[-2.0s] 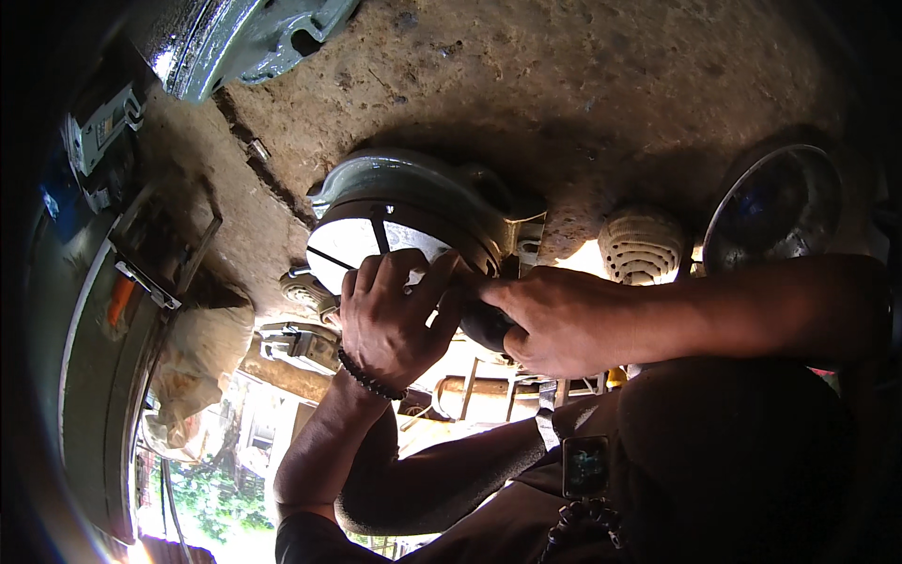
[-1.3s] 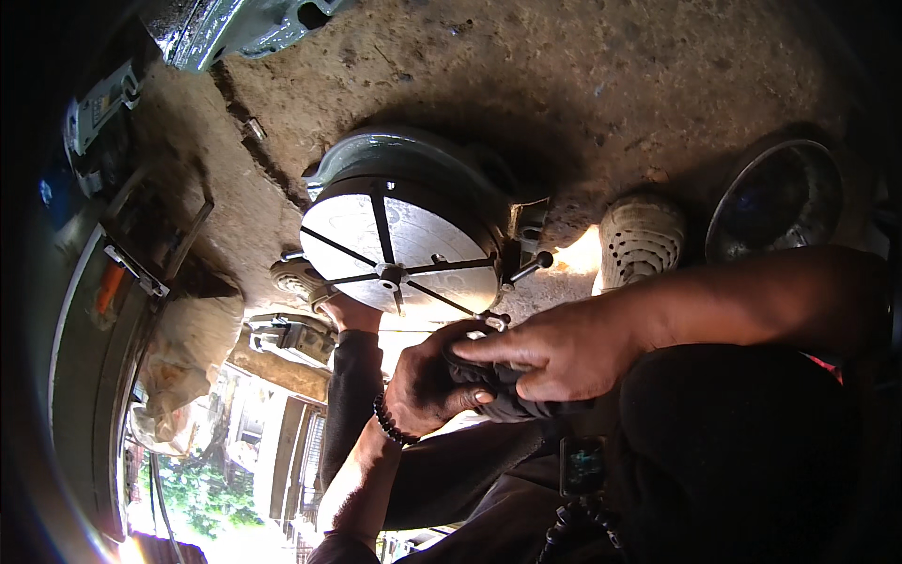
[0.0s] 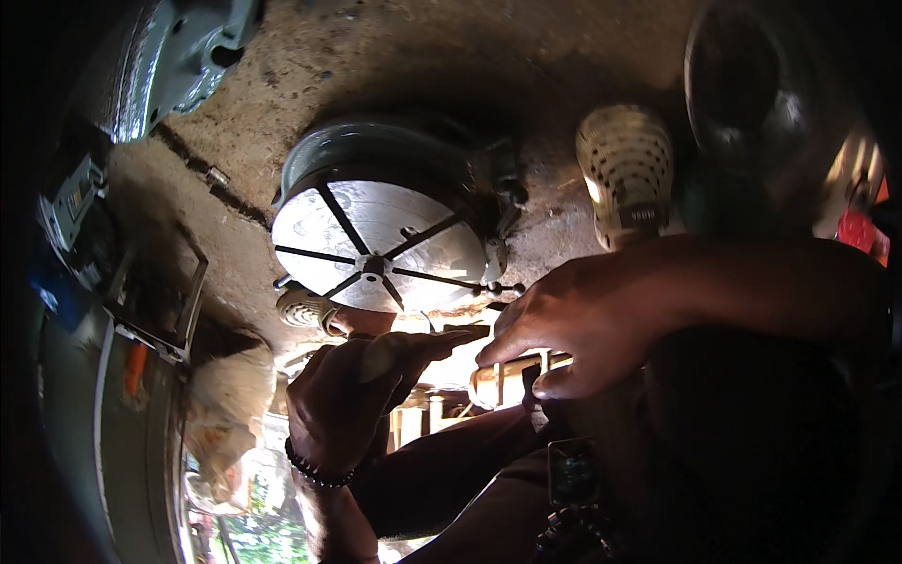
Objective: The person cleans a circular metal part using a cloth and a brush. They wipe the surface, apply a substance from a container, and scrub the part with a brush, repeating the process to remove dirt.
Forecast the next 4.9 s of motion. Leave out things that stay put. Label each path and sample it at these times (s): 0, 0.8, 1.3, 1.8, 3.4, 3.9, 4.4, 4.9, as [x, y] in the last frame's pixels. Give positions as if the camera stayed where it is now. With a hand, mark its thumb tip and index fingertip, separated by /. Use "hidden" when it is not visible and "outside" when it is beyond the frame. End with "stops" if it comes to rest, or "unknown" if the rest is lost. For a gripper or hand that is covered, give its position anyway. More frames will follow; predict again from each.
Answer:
grey-white cloth rag: [416, 350] [491, 391] [343, 325] [321, 198] [373, 219] [376, 196] [371, 192] hidden
paintbrush with yellow and black handle: hidden hidden hidden hidden [741, 257] [743, 230] [776, 254] [785, 293]
left hand: [392, 375]/[372, 350] [483, 409]/[469, 398] [382, 322]/[350, 316] [435, 207]/[355, 187] [400, 240]/[330, 215] [405, 212]/[322, 187] [393, 207]/[312, 181] unknown
right hand: [540, 378]/[488, 344] [597, 338]/[568, 295] [712, 262]/[712, 213] [816, 277]/[826, 247] [740, 280]/[762, 255] [734, 234]/[747, 217] [773, 261]/[781, 251] [788, 306]/[797, 295]

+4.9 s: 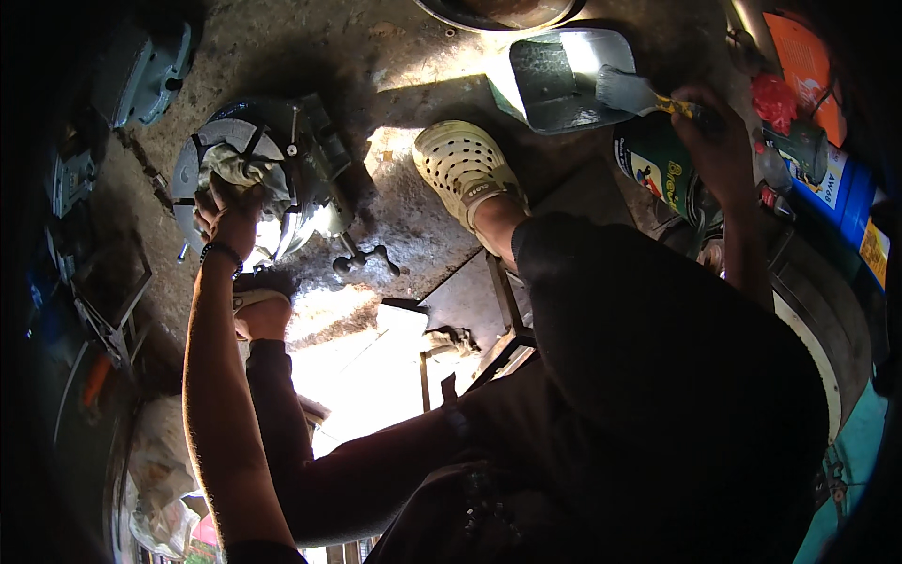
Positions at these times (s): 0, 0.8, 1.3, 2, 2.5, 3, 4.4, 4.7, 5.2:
paintbrush with yellow and black handle: [655, 100] [681, 115] [686, 118] [640, 109] [647, 138] [671, 144] [709, 78] [514, 59] [415, 154]
right hand: [676, 115]/[675, 96] [705, 134]/[699, 111] [709, 137]/[703, 114] [664, 138]/[655, 108] [677, 188]/[657, 148] [706, 186]/[694, 151] [759, 115]/[759, 96] [604, 65]/[558, 46] [430, 147]/[417, 148]

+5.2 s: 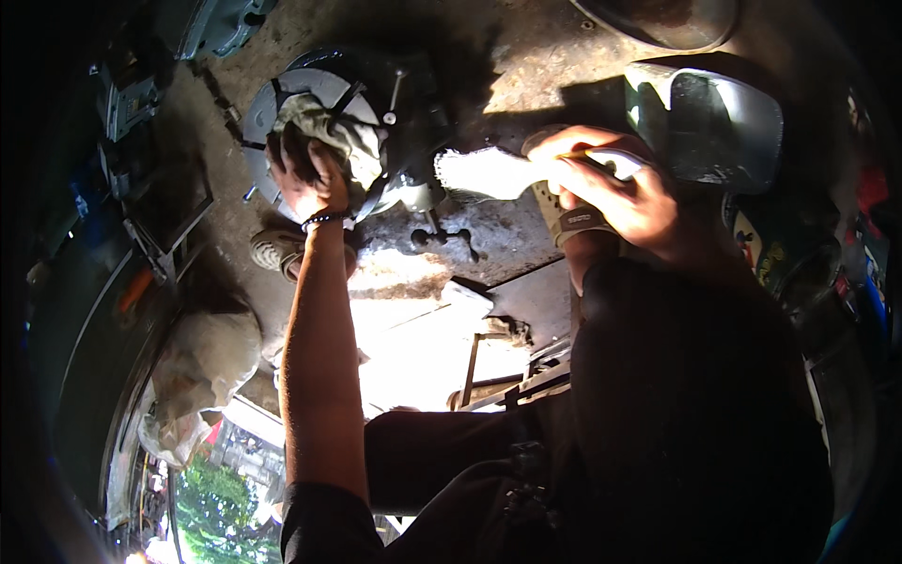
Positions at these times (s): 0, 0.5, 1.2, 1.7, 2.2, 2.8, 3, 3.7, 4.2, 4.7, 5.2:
grey-white cloth rag: [333, 138] [322, 159] stops
paintbrush with yellow and black handle: [536, 169] [817, 197] [784, 201] [804, 234] [786, 245] hidden hidden hidden outside hidden hidden
left hand: [317, 144]/[289, 127] [621, 182]/[592, 45] [649, 165]/[667, 62] [643, 162]/[659, 58] [647, 157]/[661, 56] [531, 213]/[506, 146] [377, 309]/[337, 254] [331, 455]/[270, 419] [342, 475]/[275, 432] [350, 402]/[285, 346] [365, 352]/[308, 295]
right hand: [556, 169]/[540, 164] [834, 253]/[838, 215] [809, 230]/[806, 213] [817, 270]/[823, 241] [800, 295]/[797, 261] unknown

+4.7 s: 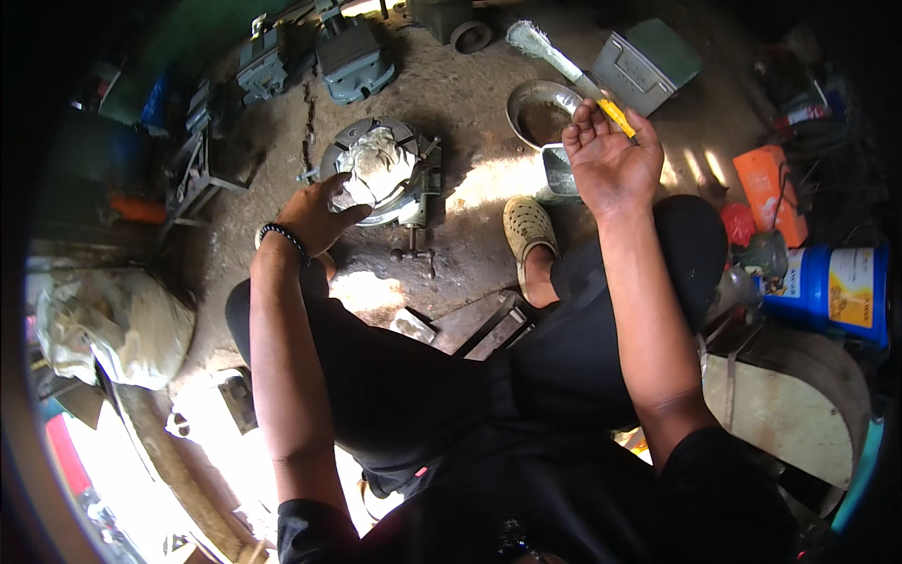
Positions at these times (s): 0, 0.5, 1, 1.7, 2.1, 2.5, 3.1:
paintbrush with yellow and black handle: [578, 78] [603, 81] [593, 85] [516, 115] [481, 167] [473, 182] [459, 183]
left hand: [367, 213]/[345, 177] [382, 212]/[363, 179] [411, 191]/[397, 153] [360, 168]/[345, 126] [357, 171]/[343, 131] [329, 186]/[320, 151] [342, 184]/[336, 148]
right hand: [632, 111]/[603, 96] [650, 119]/[621, 102] [643, 122]/[612, 100] [550, 119]/[536, 115] [482, 167]/[480, 167] [473, 184]/[482, 181] [463, 190]/[462, 183]

